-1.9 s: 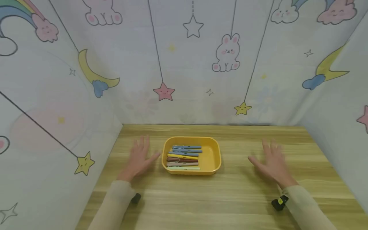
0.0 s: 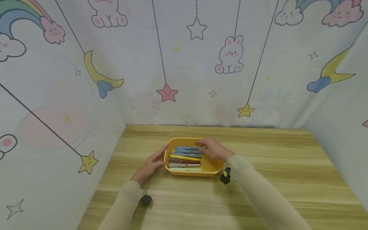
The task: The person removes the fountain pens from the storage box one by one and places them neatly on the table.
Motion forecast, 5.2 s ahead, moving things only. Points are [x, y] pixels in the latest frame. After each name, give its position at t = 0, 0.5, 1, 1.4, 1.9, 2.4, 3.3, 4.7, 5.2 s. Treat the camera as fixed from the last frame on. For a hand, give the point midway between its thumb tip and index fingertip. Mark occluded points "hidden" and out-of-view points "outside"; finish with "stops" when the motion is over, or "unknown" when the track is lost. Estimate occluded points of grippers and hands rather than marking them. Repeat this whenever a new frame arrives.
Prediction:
blue fountain pen: [189, 148] [189, 148] [190, 149] [190, 149] [190, 149] [192, 148] [198, 145] [241, 141] [241, 145]
right hand: [194, 145] [192, 147] [192, 148] [193, 147] [191, 149] [195, 146] [202, 142] [244, 140] [244, 144]

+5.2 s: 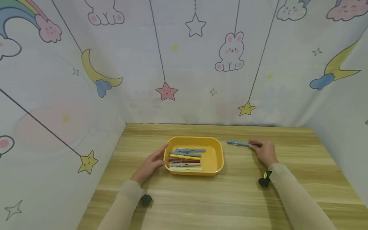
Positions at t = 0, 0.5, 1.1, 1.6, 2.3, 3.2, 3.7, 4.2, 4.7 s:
right hand: [245, 143] [243, 142] [243, 141] [243, 142] [240, 138] [210, 136] [197, 140] [194, 144] [193, 147]

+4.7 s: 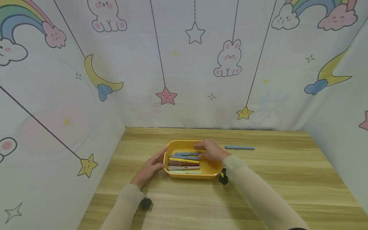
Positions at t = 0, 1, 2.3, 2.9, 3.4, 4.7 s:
blue fountain pen: [190, 154] [190, 154] [194, 151] [196, 148] [204, 145] [237, 141]
right hand: [192, 150] [192, 152] [195, 149] [198, 143] [207, 142] [239, 141]

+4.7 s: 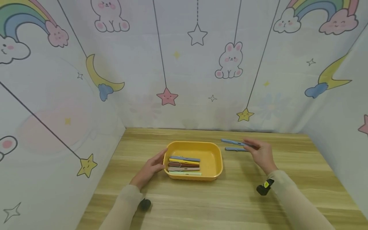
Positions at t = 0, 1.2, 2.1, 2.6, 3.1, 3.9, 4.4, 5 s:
blue fountain pen: [237, 142] [240, 154] stops
right hand: [239, 142] [241, 153] [241, 154] [242, 153] [242, 153] [242, 151] [236, 146] [223, 142]

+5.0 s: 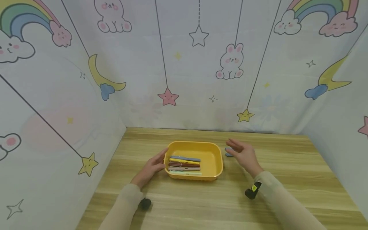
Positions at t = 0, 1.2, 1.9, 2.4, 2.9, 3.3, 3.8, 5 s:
right hand: [223, 142] [195, 144] [191, 148] [189, 153] stops

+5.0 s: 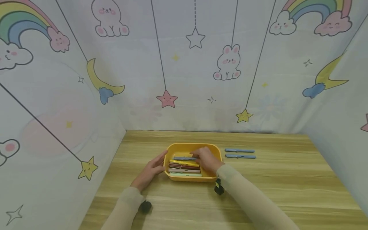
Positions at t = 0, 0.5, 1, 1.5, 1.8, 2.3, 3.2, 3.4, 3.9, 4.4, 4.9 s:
blue fountain pen: [188, 158] [189, 153] [190, 151] [196, 148] [201, 148] [211, 146] [233, 147] [237, 149] [240, 158] [241, 162] [241, 163]
right hand: [189, 156] [191, 152] [193, 149] [200, 144] [204, 144] [215, 143] [237, 144] [240, 147] [243, 156] [242, 159] [243, 160]

